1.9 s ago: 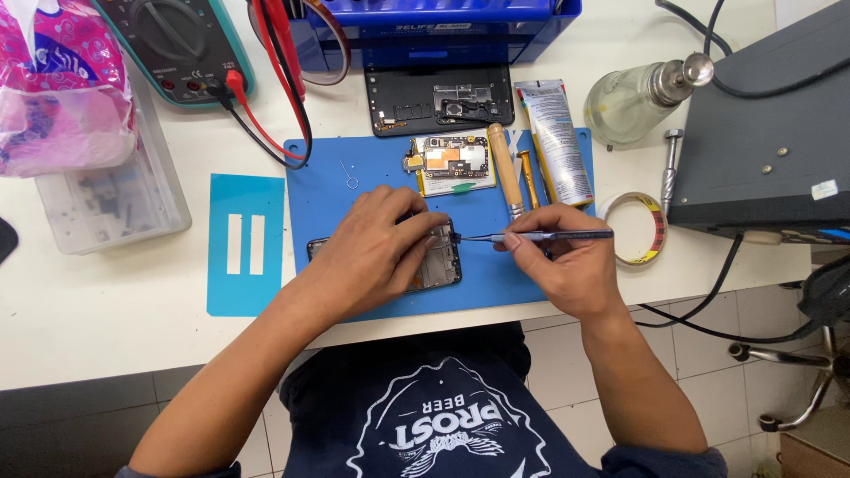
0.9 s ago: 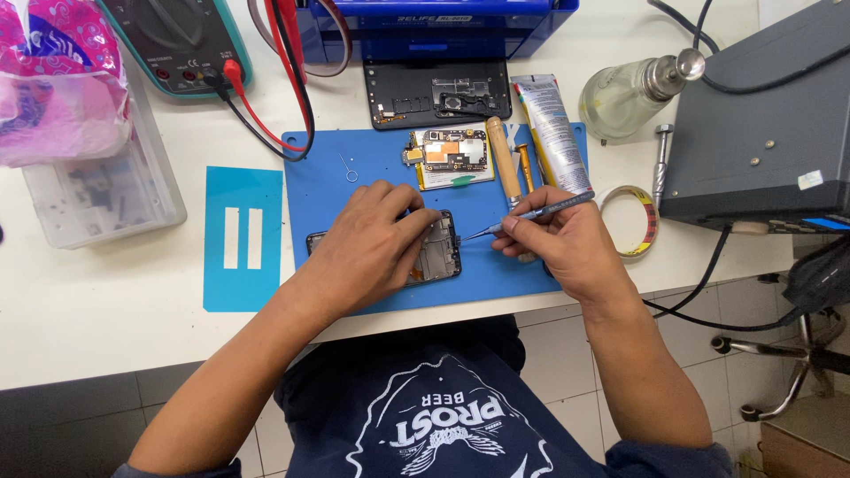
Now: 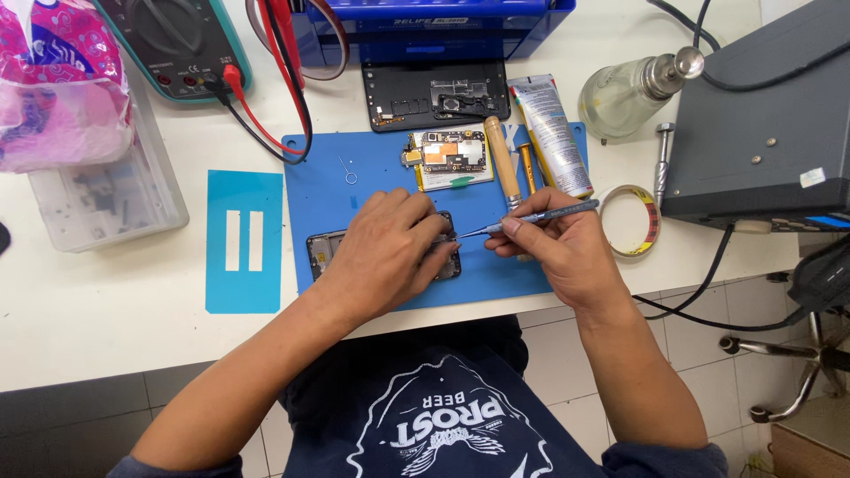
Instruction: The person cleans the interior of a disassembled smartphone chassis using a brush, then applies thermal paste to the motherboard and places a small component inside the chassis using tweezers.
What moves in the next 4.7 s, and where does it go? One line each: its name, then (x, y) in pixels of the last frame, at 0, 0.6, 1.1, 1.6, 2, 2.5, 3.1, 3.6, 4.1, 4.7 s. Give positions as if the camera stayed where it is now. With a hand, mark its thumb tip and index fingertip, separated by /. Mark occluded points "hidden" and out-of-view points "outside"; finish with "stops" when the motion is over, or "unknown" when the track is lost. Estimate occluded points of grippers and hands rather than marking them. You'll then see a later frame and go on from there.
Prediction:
blue metal tweezers: (530, 219) (529, 222) (533, 222) (535, 225) (535, 227) (536, 228) (536, 244) (517, 279) (509, 277) (508, 279)
tiny black phone component: hidden hidden hidden hidden (454, 232) (456, 237) (462, 208) (455, 224) stops
left hand: (449, 244)/(442, 231) (443, 246)/(443, 239) (438, 249)/(438, 230) (448, 241)/(443, 227) (441, 240)/(442, 218) (435, 240)/(440, 223) (435, 228)/(441, 215) (429, 224)/(443, 215) (435, 229)/(449, 219) (445, 229)/(459, 218)
right hand: (504, 225)/(510, 219) (506, 228)/(511, 223) (511, 224)/(518, 221) (513, 226)/(521, 224) (514, 227)/(522, 226) (516, 228)/(522, 226) (510, 241)/(524, 234) (497, 275)/(497, 278) (501, 276)/(495, 285) (498, 278)/(493, 289)

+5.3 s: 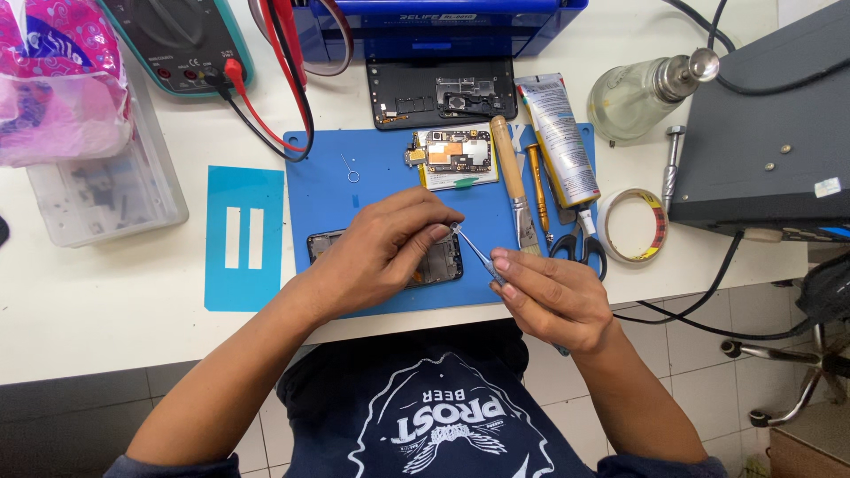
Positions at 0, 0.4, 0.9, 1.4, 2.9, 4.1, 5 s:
blue metal tweezers: (509, 287) (510, 286) (510, 289) (552, 253) (535, 222) (530, 220) (537, 216)
tiny black phone component: (454, 228) (452, 227) (454, 227) (466, 221) (461, 252) (456, 247) hidden
left hand: (443, 224)/(465, 225) (439, 217)/(463, 224) (439, 220)/(465, 220) (432, 213)/(455, 210) (430, 226)/(448, 212) (434, 228)/(449, 211) (448, 252)/(449, 226)
right hand: (498, 284)/(493, 296) (498, 283)/(494, 297) (501, 289)/(496, 300) (532, 250)/(542, 247) (513, 226)/(519, 226) (504, 226)/(509, 226) (516, 215)/(522, 216)

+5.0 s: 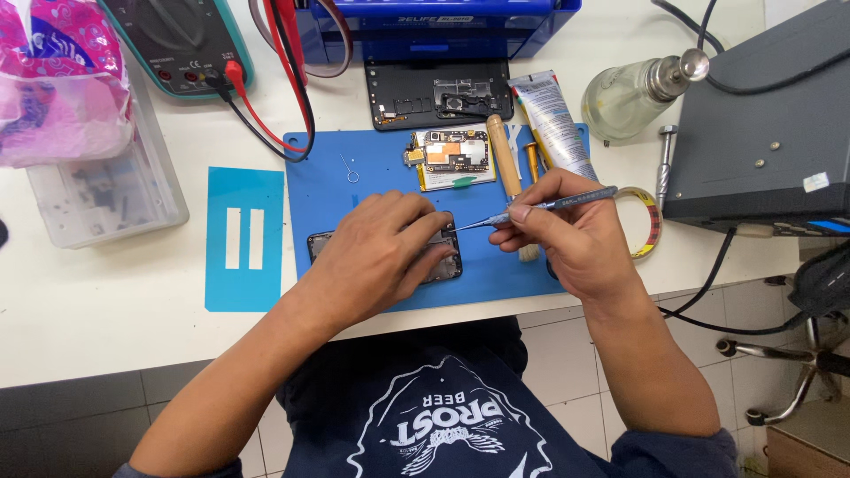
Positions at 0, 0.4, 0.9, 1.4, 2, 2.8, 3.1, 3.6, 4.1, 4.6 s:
blue metal tweezers: (534, 211) (551, 197) (554, 237) (495, 276) (474, 289) (504, 257) (499, 264) (480, 276) (474, 285) (510, 252)
left hand: (447, 247)/(448, 221) (425, 228)/(435, 213) (418, 235)/(426, 223) (429, 254)/(436, 245) (425, 255)/(429, 243) stops
right hand: (514, 210)/(519, 211) (539, 185)/(534, 192) (524, 226)/(506, 214) (484, 256)/(466, 241) (473, 269)/(452, 247) (477, 253)/(455, 245) (463, 265)/(452, 253) (462, 271)/(452, 253) (462, 265)/(446, 246) (477, 249)/(466, 234)

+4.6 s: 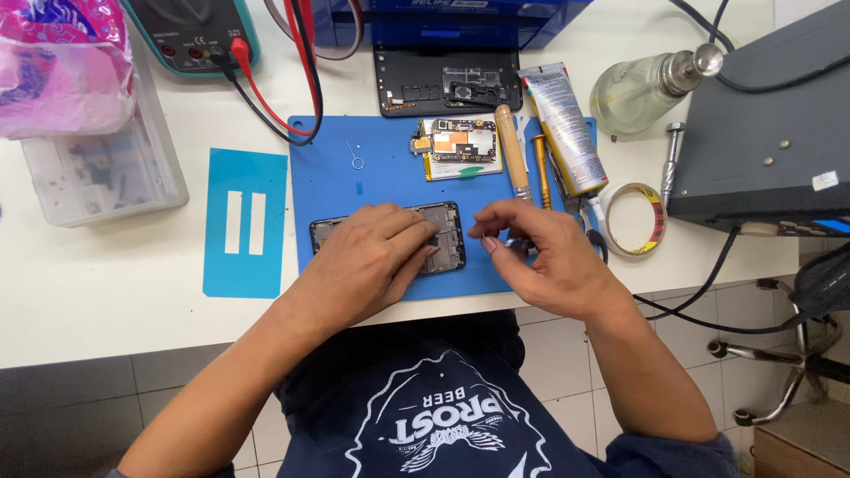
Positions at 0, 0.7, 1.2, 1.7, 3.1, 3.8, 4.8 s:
blue metal tweezers: (518, 244) (478, 266) (521, 235) (566, 200) (567, 218) (539, 237) (535, 239)
left hand: (430, 248)/(435, 235) (428, 246)/(435, 235) (426, 245)/(435, 235) (435, 237)/(441, 220) (435, 219)/(444, 206) (445, 237)/(451, 226) (443, 239)/(449, 230)
right hand: (484, 241)/(473, 225) (478, 255)/(453, 226) (485, 238)/(469, 204) (531, 222)/(532, 169) (588, 187)/(519, 199) (495, 234)/(496, 229) (492, 231)/(492, 234)

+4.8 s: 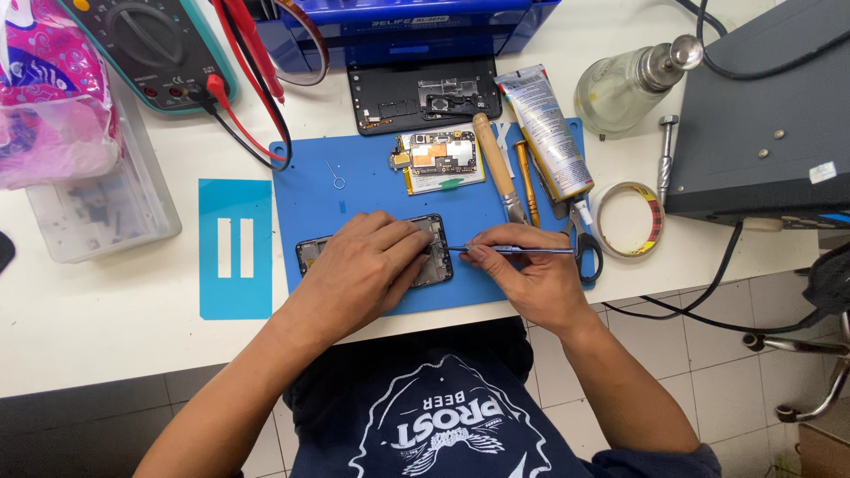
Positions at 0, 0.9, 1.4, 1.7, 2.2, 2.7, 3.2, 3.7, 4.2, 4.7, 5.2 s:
blue metal tweezers: (515, 250) (515, 240) (515, 244) (513, 245) (512, 249) (531, 232) (525, 230) stops
left hand: (423, 254)/(428, 245) (422, 254)/(427, 245) (423, 253)/(428, 242) (422, 253)/(427, 242) (422, 253)/(425, 243) (431, 248)/(430, 238) (440, 247)/(438, 241) (439, 254)/(438, 238) (416, 251)/(426, 233) (415, 250)/(418, 241) (425, 260)/(428, 248)
right hand: (471, 244)/(472, 246) (472, 239)/(471, 249) (473, 240)/(471, 248) (470, 236)/(470, 243) (470, 245)/(472, 249) (500, 232)/(500, 239) (494, 225)/(494, 234) (496, 222)/(494, 235) (492, 225)/(489, 237) stops

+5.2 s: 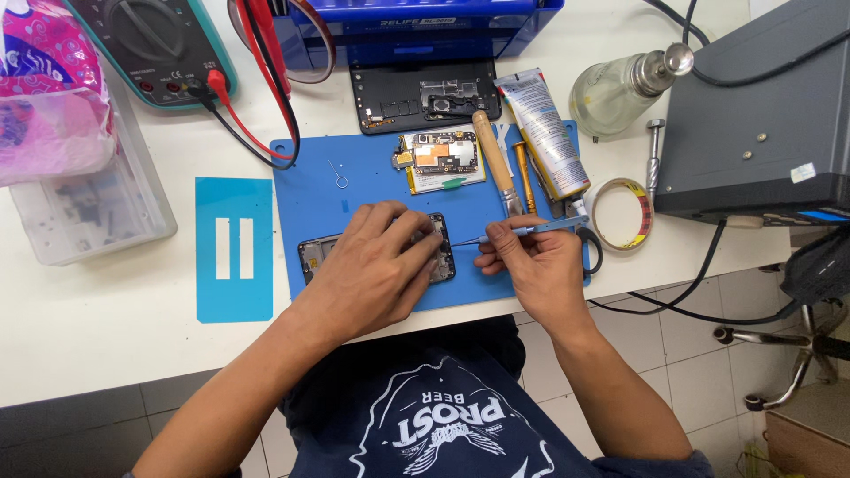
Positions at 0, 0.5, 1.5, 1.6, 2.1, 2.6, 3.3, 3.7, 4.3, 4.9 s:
blue metal tweezers: (522, 231) (522, 230) (532, 234) (533, 233) (534, 235) (534, 237) (536, 238) (537, 237) (538, 236) (563, 228)
left hand: (431, 259)/(433, 247) (442, 270)/(438, 249) (447, 279)/(442, 247) (442, 279)/(439, 250) (442, 270)/(437, 248) (446, 272)/(442, 250) (431, 267)/(440, 249) (443, 273)/(442, 253) (429, 255)/(435, 236) (418, 275)/(407, 199)
right hand: (490, 226)/(489, 238) (489, 224)/(489, 236) (508, 223)/(502, 236) (508, 221)/(502, 235) (510, 226)/(504, 238) (508, 228)/(503, 239) (510, 229)/(505, 239) (510, 228)/(506, 236) (522, 223)/(508, 227) (566, 206)/(531, 221)

